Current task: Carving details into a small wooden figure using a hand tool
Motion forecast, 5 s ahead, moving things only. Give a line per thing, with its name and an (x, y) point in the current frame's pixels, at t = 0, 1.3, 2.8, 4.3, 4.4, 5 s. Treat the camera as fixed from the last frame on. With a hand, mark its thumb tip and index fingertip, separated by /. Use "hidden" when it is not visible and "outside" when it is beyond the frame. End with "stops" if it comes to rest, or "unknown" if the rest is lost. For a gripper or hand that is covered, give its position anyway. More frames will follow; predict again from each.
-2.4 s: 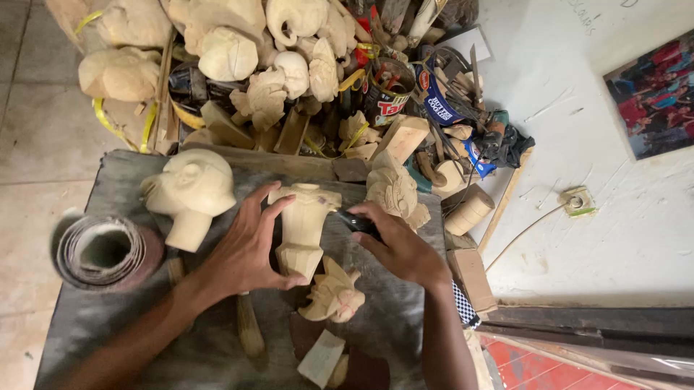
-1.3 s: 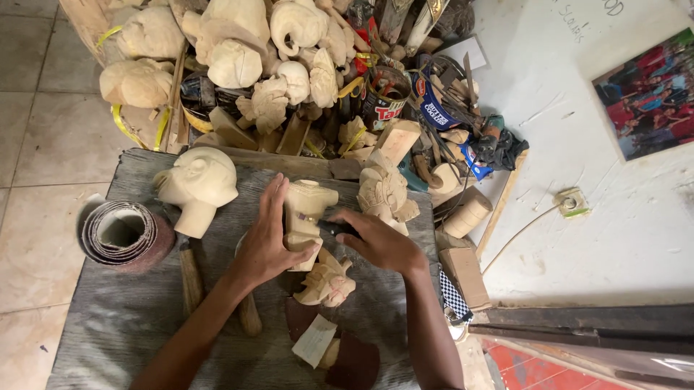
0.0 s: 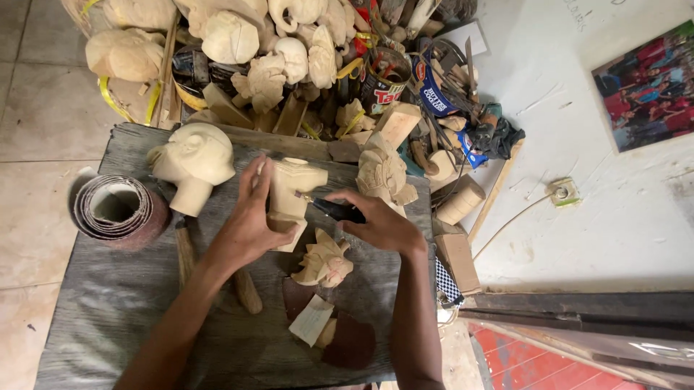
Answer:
black corded rotary carving tool: (337, 210) (332, 215) (333, 217) (332, 219) stops
left hand: (298, 237)/(268, 162) (314, 238)/(264, 169) (276, 213)/(277, 185) (296, 242)/(282, 169) stops
right hand: (335, 221)/(321, 196) (333, 224)/(329, 206) (337, 226)/(330, 208) stops

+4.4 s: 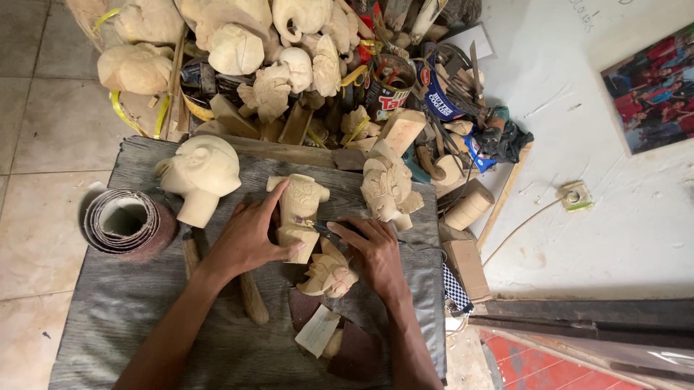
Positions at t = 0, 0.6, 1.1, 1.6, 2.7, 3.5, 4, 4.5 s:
black corded rotary carving tool: (335, 234) (332, 229) (333, 232) (333, 232) (338, 229) (333, 234) (333, 236) (350, 220)
right hand: (342, 238)/(329, 225) (345, 237)/(333, 221) (345, 239)/(333, 224) (345, 238)/(334, 222) (348, 238)/(337, 222) (343, 241)/(331, 226) (341, 242)/(328, 227) (358, 228)/(349, 210)

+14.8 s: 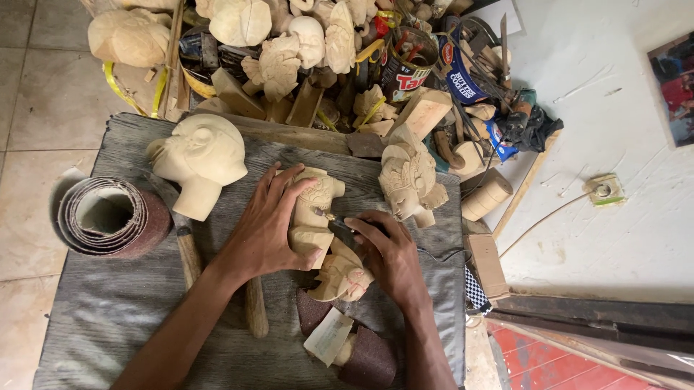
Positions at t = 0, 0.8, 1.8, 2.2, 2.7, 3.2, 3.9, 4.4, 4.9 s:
left hand: (318, 262)/(317, 182) (314, 249)/(308, 171) (315, 257)/(313, 178) (315, 256)/(313, 179) (315, 257)/(312, 179) (314, 256)/(312, 178) (315, 256)/(312, 179) (314, 255)/(312, 179) (311, 259)/(315, 180)

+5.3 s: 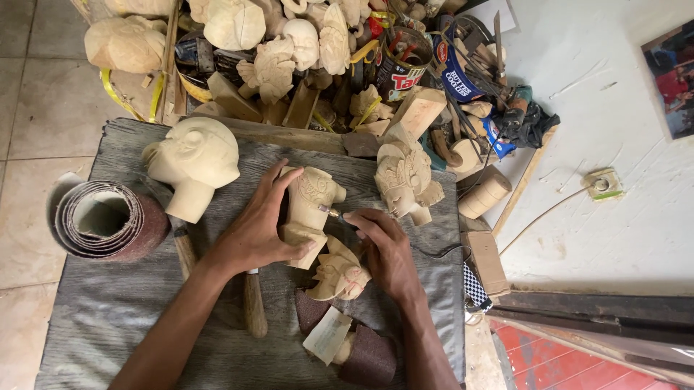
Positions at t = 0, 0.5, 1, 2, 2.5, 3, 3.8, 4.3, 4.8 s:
right hand: (360, 230)/(346, 215) (353, 234)/(337, 219) (357, 233)/(339, 219) (356, 238)/(335, 227) (355, 238)/(338, 227) (352, 240)/(335, 225) (358, 236)/(337, 217) (358, 240)/(336, 223) (358, 237)/(338, 223)

